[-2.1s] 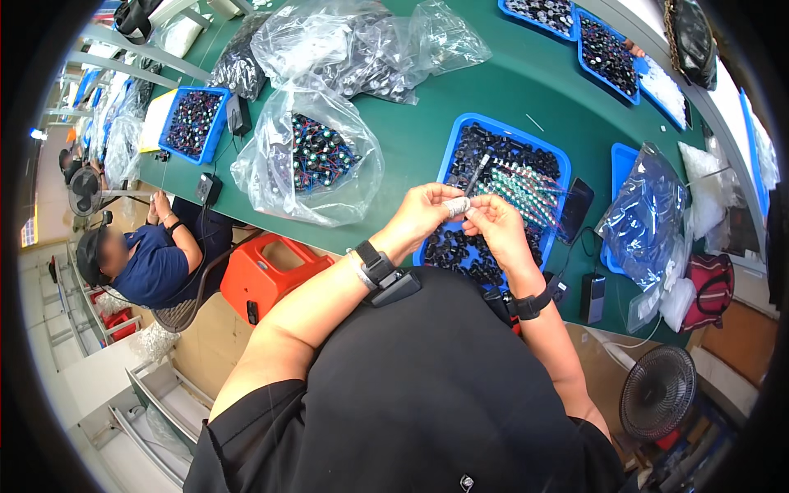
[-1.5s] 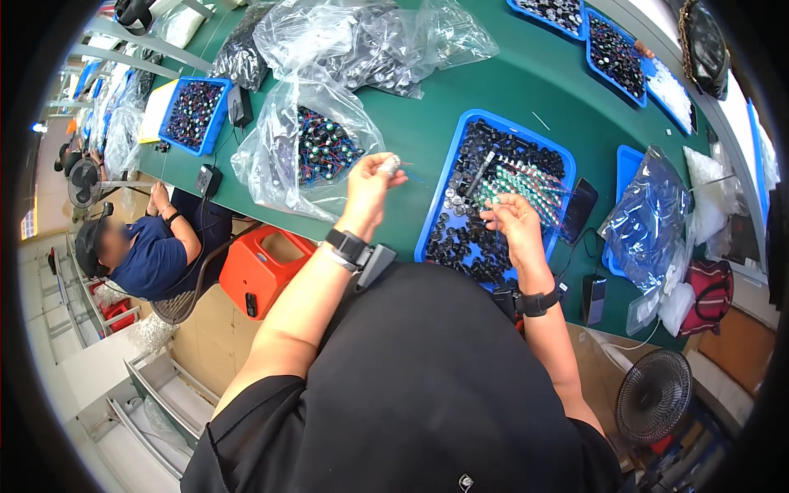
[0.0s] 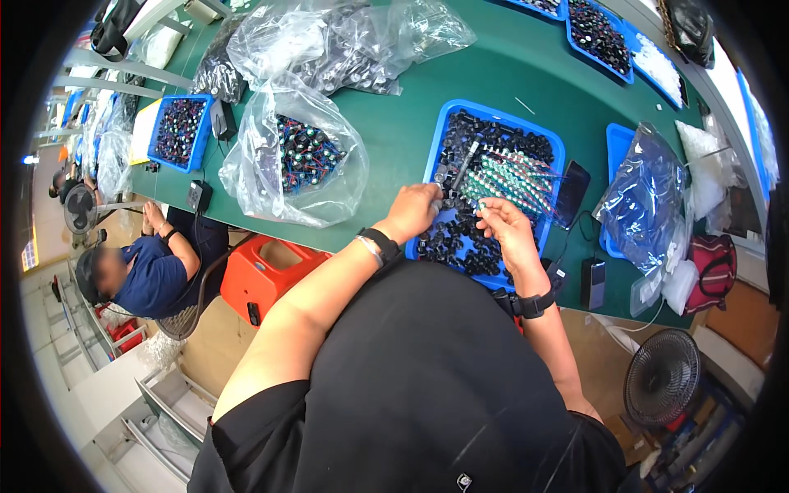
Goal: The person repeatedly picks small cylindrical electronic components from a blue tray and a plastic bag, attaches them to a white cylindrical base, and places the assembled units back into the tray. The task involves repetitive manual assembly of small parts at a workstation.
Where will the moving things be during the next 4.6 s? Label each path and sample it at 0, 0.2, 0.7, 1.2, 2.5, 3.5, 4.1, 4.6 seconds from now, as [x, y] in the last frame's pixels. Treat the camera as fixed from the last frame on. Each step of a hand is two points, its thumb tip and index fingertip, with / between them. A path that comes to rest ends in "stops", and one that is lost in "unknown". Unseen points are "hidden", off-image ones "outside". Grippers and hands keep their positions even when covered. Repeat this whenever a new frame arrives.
small black round housing: [440, 201] [451, 192] [462, 194] [460, 195] [457, 192] hidden hidden hidden
left hand: [433, 204]/[440, 198] [449, 193]/[453, 187] [457, 198]/[463, 186] [457, 206]/[464, 183] [447, 190]/[449, 180] [399, 197]/[400, 179] [425, 231]/[425, 230] [426, 224]/[427, 220]
right hand: [485, 211]/[481, 204] [480, 207]/[476, 201] [478, 202]/[473, 197] [480, 200]/[477, 194] [466, 202]/[463, 201] [485, 213]/[482, 209] stops

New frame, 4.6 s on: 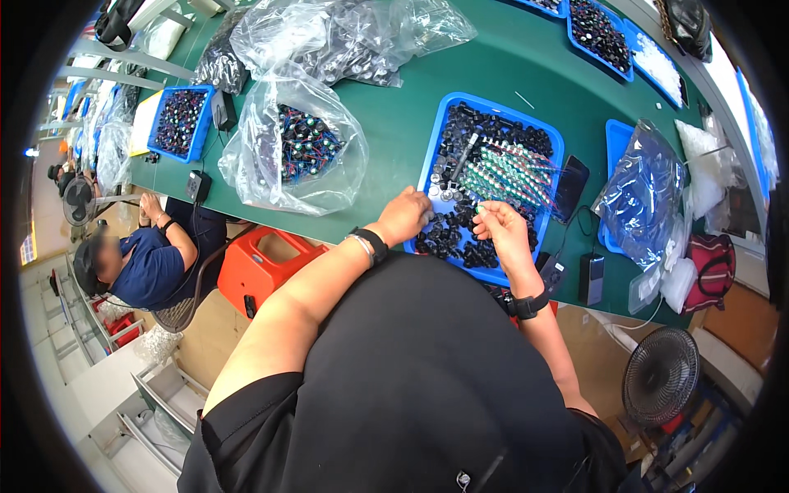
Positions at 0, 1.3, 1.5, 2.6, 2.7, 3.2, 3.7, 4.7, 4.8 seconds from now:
green circuit board strip: [480, 210] [469, 187] hidden hidden hidden hidden hidden hidden hidden
small black round housing: hidden [465, 186] [462, 184] [286, 130] [292, 129] [383, 159] hidden hidden hidden
left hand: [425, 215]/[426, 212] [461, 194]/[463, 173] [458, 189]/[459, 178] [289, 129]/[287, 125] [295, 129]/[295, 124] [373, 179]/[379, 165] [334, 148]/[321, 126] [458, 203]/[454, 191] [455, 200]/[456, 185]
right hand: [483, 210]/[479, 206] [473, 191]/[476, 182] [466, 193]/[469, 182] [495, 146]/[498, 144] [497, 148]/[499, 147] [496, 152]/[498, 149] [502, 138]/[504, 137] [468, 193]/[460, 193] [469, 192]/[460, 193]

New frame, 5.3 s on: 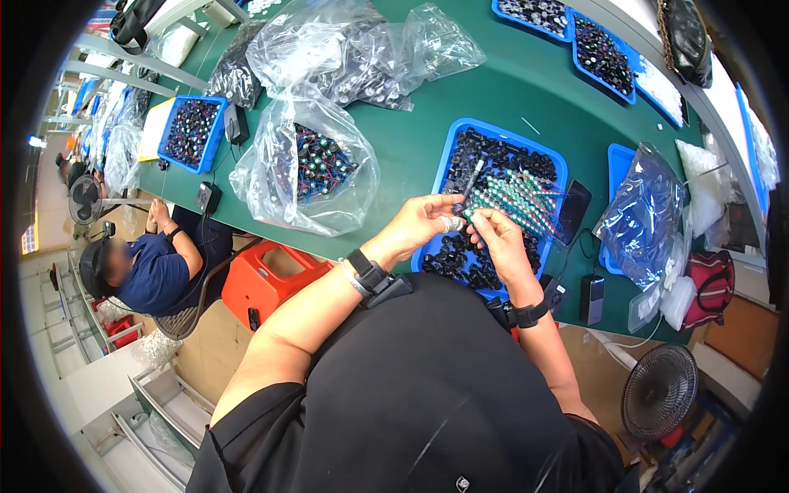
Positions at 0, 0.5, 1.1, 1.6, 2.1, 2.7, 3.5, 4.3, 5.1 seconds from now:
bunch of green circuit board strips: [518, 201] [518, 201] [518, 201] [518, 201] [517, 200] [514, 184] stops
green circuit board strip: [473, 226] [468, 220] [462, 221] [472, 221] hidden hidden [473, 255] [477, 226] [469, 227]
small black round housing: [459, 211] [459, 209] [456, 213] [395, 184] [316, 172] hidden hidden hidden hidden
left hand: [458, 221]/[462, 199] [459, 221]/[461, 199] [453, 214]/[455, 209] [395, 183]/[395, 178] [316, 171]/[315, 166] [320, 175]/[318, 167] [451, 240]/[461, 228] [463, 234]/[469, 215] [460, 232]/[465, 210]
right hand: [478, 217]/[470, 216] [469, 215]/[467, 218] [460, 222]/[458, 224] [473, 225]/[470, 222] [500, 233]/[514, 221] [526, 187]/[536, 169] [473, 260]/[472, 252] [482, 229]/[475, 225] [470, 226]/[469, 229]

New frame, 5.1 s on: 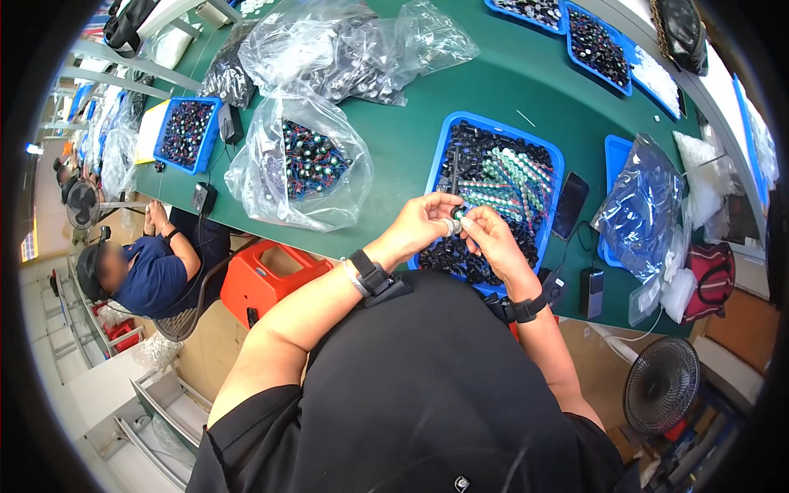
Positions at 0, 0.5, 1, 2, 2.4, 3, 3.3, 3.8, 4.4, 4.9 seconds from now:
green circuit board strip: [465, 221] [462, 221] [465, 218] hidden hidden [474, 183] [474, 183] [477, 205] [489, 215] [484, 228]
small black round housing: [457, 213] [456, 215] [459, 211] [452, 214] [450, 211] [396, 200] [393, 200] [398, 194] hidden hidden
left hand: [455, 226]/[460, 204] [452, 227]/[459, 207] [457, 221]/[462, 200] [453, 217]/[455, 210] [446, 209]/[446, 205] [395, 195]/[398, 198] [390, 199]/[394, 197] [400, 202]/[399, 188] [336, 158]/[324, 138] [447, 224]/[454, 212]
right hand: [465, 219]/[465, 223] [463, 222]/[469, 220] [466, 221]/[469, 219] [461, 225]/[457, 219] [456, 218]/[451, 220] [459, 182]/[468, 178] [461, 183]/[464, 180] [467, 205]/[466, 203] [485, 215]/[481, 211] [483, 228]/[476, 225]

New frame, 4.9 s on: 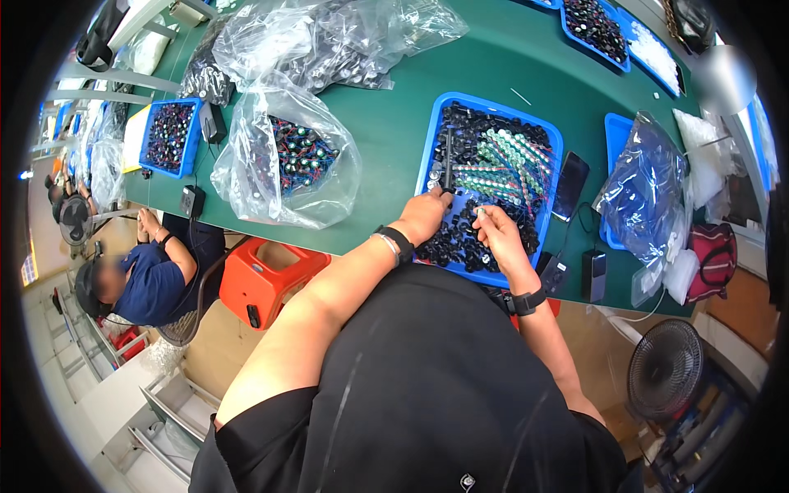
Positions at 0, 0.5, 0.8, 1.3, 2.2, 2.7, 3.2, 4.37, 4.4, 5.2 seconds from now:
green circuit board strip: [481, 213] [467, 203] [462, 206] [460, 206] [469, 208] [475, 220] [480, 236] [463, 209] [462, 209] [453, 214]
small black round housing: hidden [454, 202] [451, 202] [455, 205] [363, 163] hidden hidden hidden hidden hidden
left hand: [443, 210]/[449, 198] [451, 211]/[457, 192] [449, 213]/[455, 191] [454, 218]/[460, 196] [362, 161]/[362, 155] [313, 145]/[307, 126] [434, 202]/[444, 192] [451, 219]/[461, 198] [451, 220]/[461, 198] [440, 209]/[442, 198]
right hand: [480, 214]/[473, 211] [473, 205]/[468, 201] [468, 206]/[466, 204] [464, 207]/[466, 205] [472, 213]/[467, 208] [478, 221]/[473, 216] [482, 226]/[477, 220] [470, 207]/[467, 207] [469, 207]/[467, 207] [454, 218]/[448, 216]

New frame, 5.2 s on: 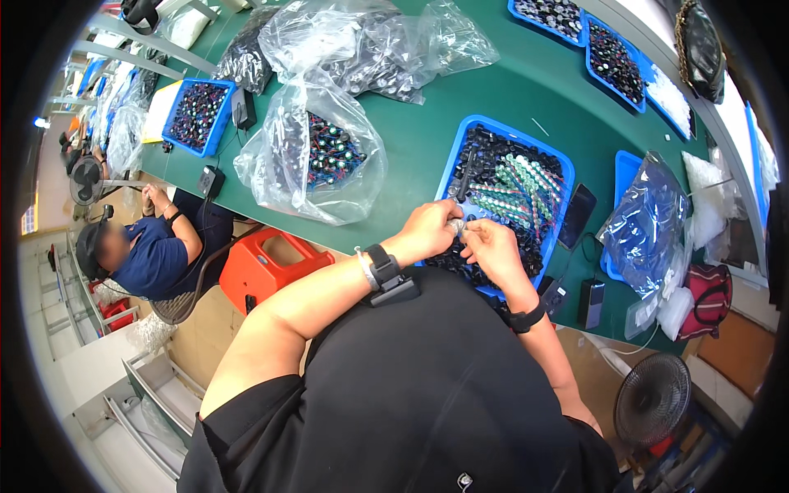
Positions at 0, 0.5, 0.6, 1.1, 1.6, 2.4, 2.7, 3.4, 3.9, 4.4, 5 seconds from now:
slim dark metal tool: [466, 180] [466, 180] [466, 180] [466, 180] [466, 180] [466, 180] [466, 180] [466, 180] [467, 179] [434, 201] [422, 204]
green circuit board strip: [467, 228] [492, 231] [494, 234] [494, 236] [488, 231] [476, 224] [476, 225] [468, 211] [478, 181] [455, 212] hidden
small black round housing: [460, 222] [338, 153] [322, 151] hidden hidden hidden hidden hidden hidden hidden hidden
small black round housing: hidden hidden hidden hidden [449, 221] [471, 220] [470, 219] [390, 167] [412, 197] stops
left hand: [456, 223]/[458, 213] [336, 151]/[335, 145] [322, 150]/[320, 146] [438, 218]/[440, 206] [448, 221]/[451, 220] [466, 224]/[473, 211] [465, 221]/[467, 211] [390, 168]/[388, 165] [412, 200]/[410, 190] [406, 201]/[410, 192] [401, 205]/[406, 187]
right hand: [467, 232]/[462, 230] [495, 232]/[491, 227] [496, 234]/[492, 230] [495, 237]/[492, 230] [492, 233]/[486, 226] [482, 224]/[481, 223] [475, 224]/[474, 222] [469, 216]/[469, 213] [466, 177]/[479, 179] [442, 210]/[448, 209] [430, 209]/[432, 203]

